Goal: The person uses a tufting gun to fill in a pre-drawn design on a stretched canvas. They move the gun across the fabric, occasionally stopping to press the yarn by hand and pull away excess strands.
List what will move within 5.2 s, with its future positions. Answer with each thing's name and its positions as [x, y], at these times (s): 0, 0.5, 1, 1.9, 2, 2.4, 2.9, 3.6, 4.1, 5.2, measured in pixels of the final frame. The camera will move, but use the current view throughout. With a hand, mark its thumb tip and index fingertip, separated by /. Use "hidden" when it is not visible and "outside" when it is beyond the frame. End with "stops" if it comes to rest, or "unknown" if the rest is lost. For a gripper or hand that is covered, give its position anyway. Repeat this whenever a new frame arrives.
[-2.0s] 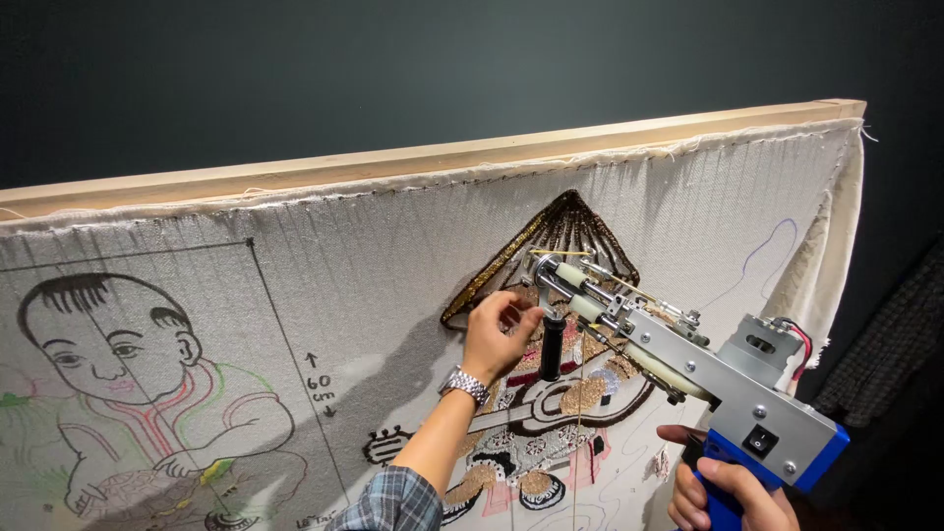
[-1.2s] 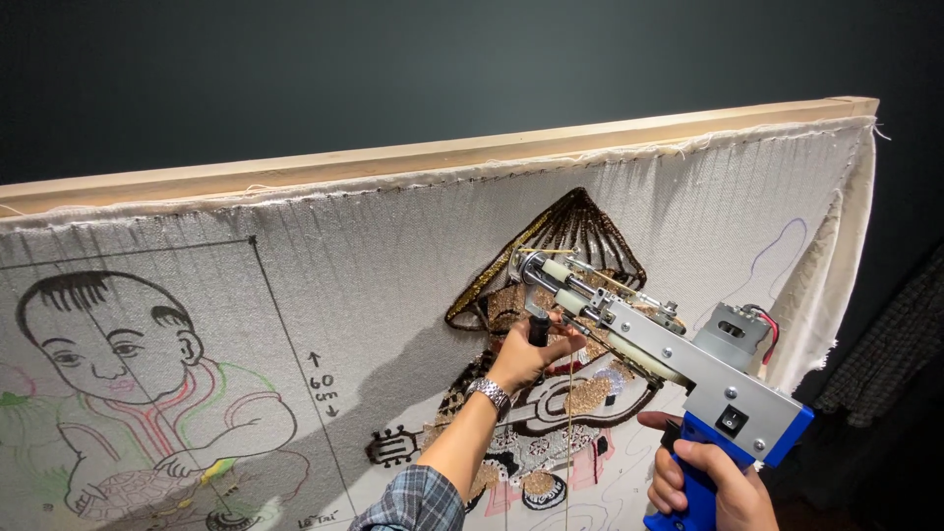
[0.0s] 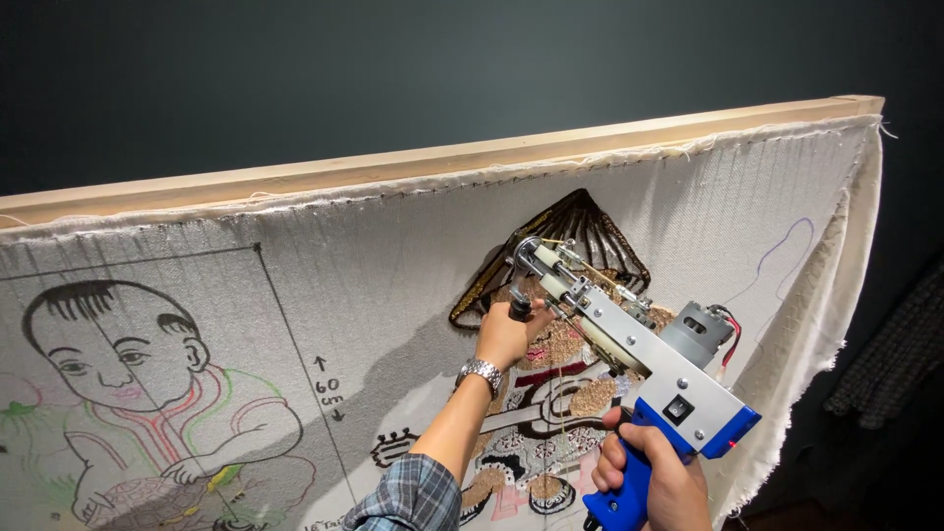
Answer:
silver and blue tufting gun: [640, 350] [666, 356] [703, 361] [664, 336] [655, 334] [653, 334] [658, 333] [720, 362] [725, 366] [707, 369]
left hand: [554, 313]/[543, 307] [570, 326]/[561, 321] [596, 335]/[596, 341] [575, 316]/[570, 323] [571, 312]/[563, 320] [567, 305]/[567, 310] [569, 301]/[565, 311] [606, 321]/[603, 325] [497, 249]/[481, 239] [507, 269]/[492, 262]
right hand: [631, 428]/[610, 418] [663, 449]/[633, 421] [715, 468]/[673, 432] [669, 427]/[635, 401] [653, 423]/[625, 398] [643, 423]/[627, 413] [649, 420]/[624, 403] [736, 471]/[685, 429] [737, 474]/[688, 430] [721, 477]/[676, 434]

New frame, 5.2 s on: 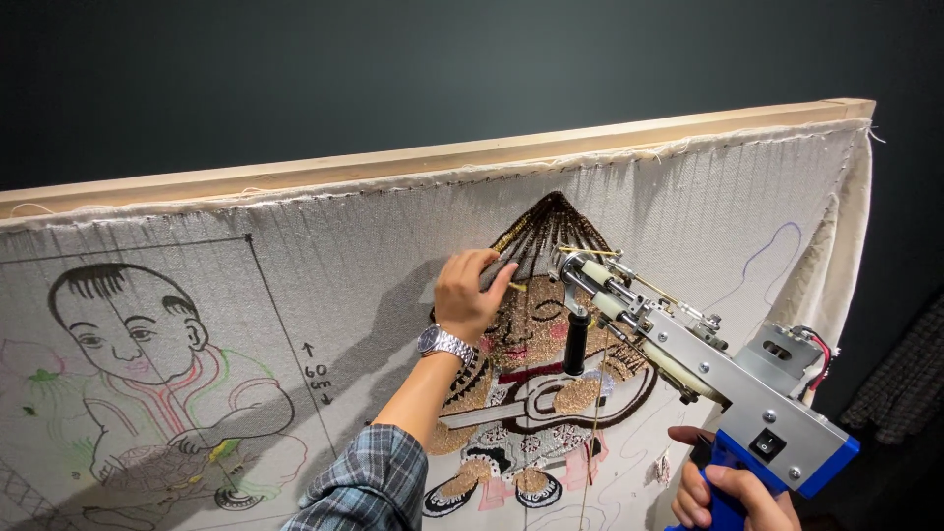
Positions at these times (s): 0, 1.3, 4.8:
silver and blue tufting gun: [708, 372] [709, 396] [607, 487]
left hand: [515, 270]/[500, 263] [522, 232]/[504, 238] [507, 505]/[504, 506]
right hand: [718, 476]/[677, 436] [723, 497]/[684, 461] outside/[648, 522]

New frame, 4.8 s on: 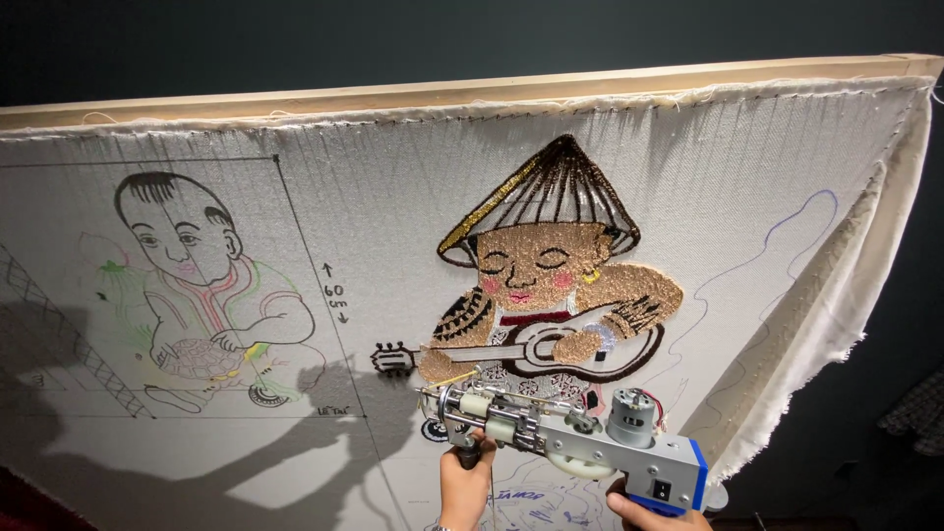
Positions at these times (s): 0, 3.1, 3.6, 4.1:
silver and blue tufting gun: [590, 450] hidden hidden [509, 404]
right hand: [611, 498]/[625, 492] [489, 259]/[497, 218] [502, 268]/[505, 224] [584, 361]/[553, 381]

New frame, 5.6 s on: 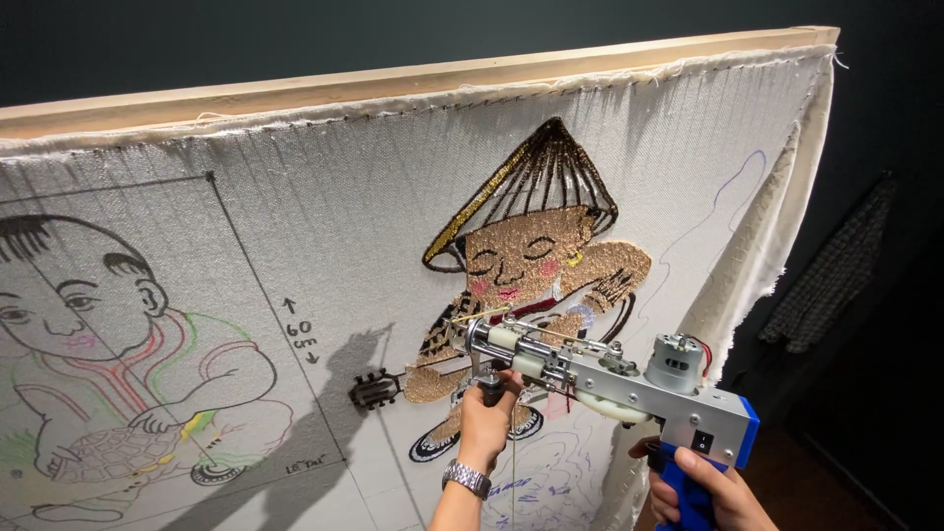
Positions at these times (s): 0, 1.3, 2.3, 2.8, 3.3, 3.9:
silver and blue tufting gun: [631, 395] [624, 341] [617, 337] [628, 344] [627, 339] [638, 347]
left hand: [519, 378]/[518, 380] [529, 325]/[528, 318] [528, 323]/[523, 317] [536, 321]/[534, 313] [533, 320]/[530, 313] [536, 326]/[535, 322]
right hand: [681, 452]/[643, 451] [652, 398]/[642, 408] [641, 399]/[640, 407] [651, 401]/[639, 404] [649, 399]/[635, 401] [662, 408]/[637, 409]

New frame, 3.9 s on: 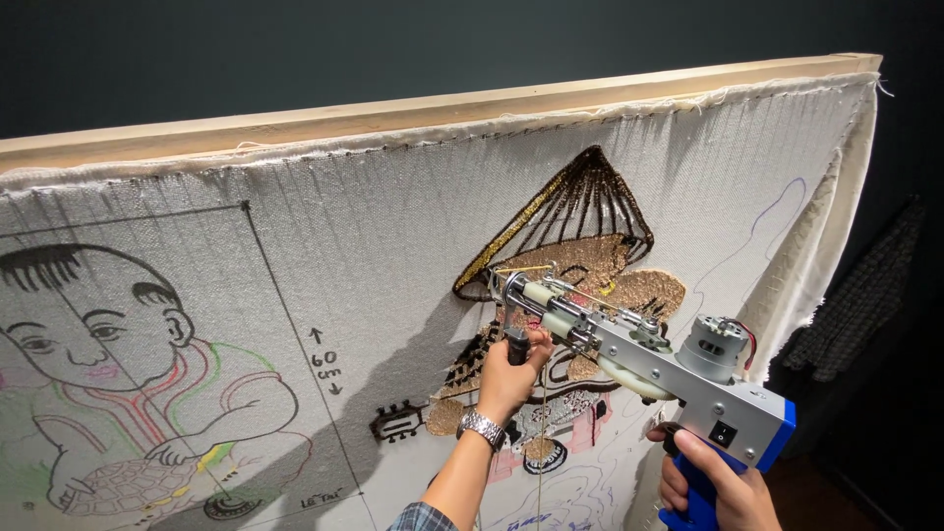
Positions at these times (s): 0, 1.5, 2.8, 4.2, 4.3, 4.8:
silver and blue tufting gun: [656, 372] [592, 364] [574, 369] [574, 357] stops
left hand: [550, 348]/[549, 343] [512, 328]/[514, 334] [489, 322]/[481, 343] [490, 314]/[476, 341] stops
right hand: [684, 437]/[656, 437] [599, 426]/[590, 425] [566, 423]/[557, 432] [571, 413]/[556, 426] [571, 413]/[557, 426] [581, 413]/[558, 417]

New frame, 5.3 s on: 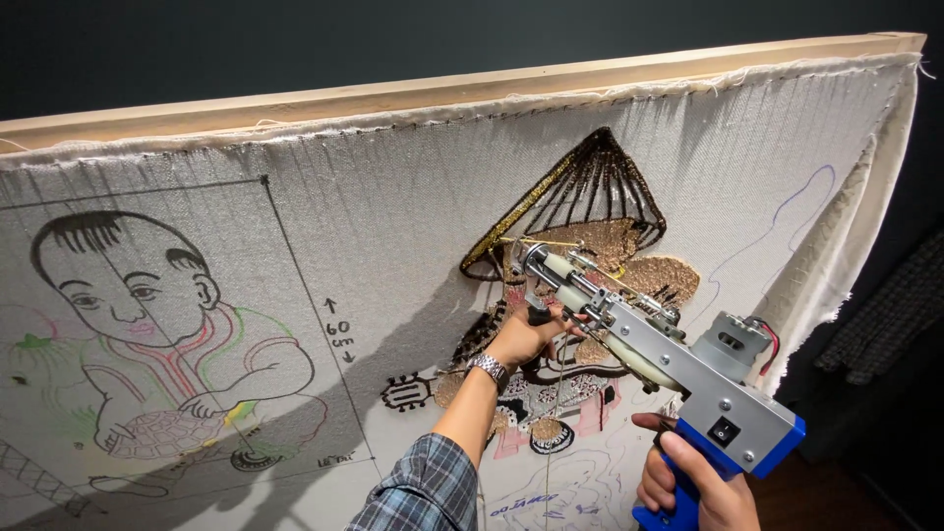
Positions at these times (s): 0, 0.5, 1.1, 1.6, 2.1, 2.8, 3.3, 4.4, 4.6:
silver and blue tufting gun: [667, 361] [674, 365] [670, 363] [673, 362] [668, 361] [656, 357] [649, 351] [599, 338] [597, 338]
left hand: [567, 322]/[565, 321] [522, 300]/[507, 274] [489, 266]/[483, 264] [487, 241]/[480, 239] [484, 251]/[477, 252] [541, 332]/[530, 301] [561, 333]/[554, 330] [524, 305]/[515, 315] [524, 306]/[514, 319]
right hand: [669, 438]/[641, 420] [681, 444]/[651, 422] [679, 447]/[648, 422] [683, 447]/[653, 421] [679, 446]/[650, 422] [668, 443]/[638, 419] [665, 433]/[633, 411] [595, 408]/[582, 399] [594, 408]/[581, 401]

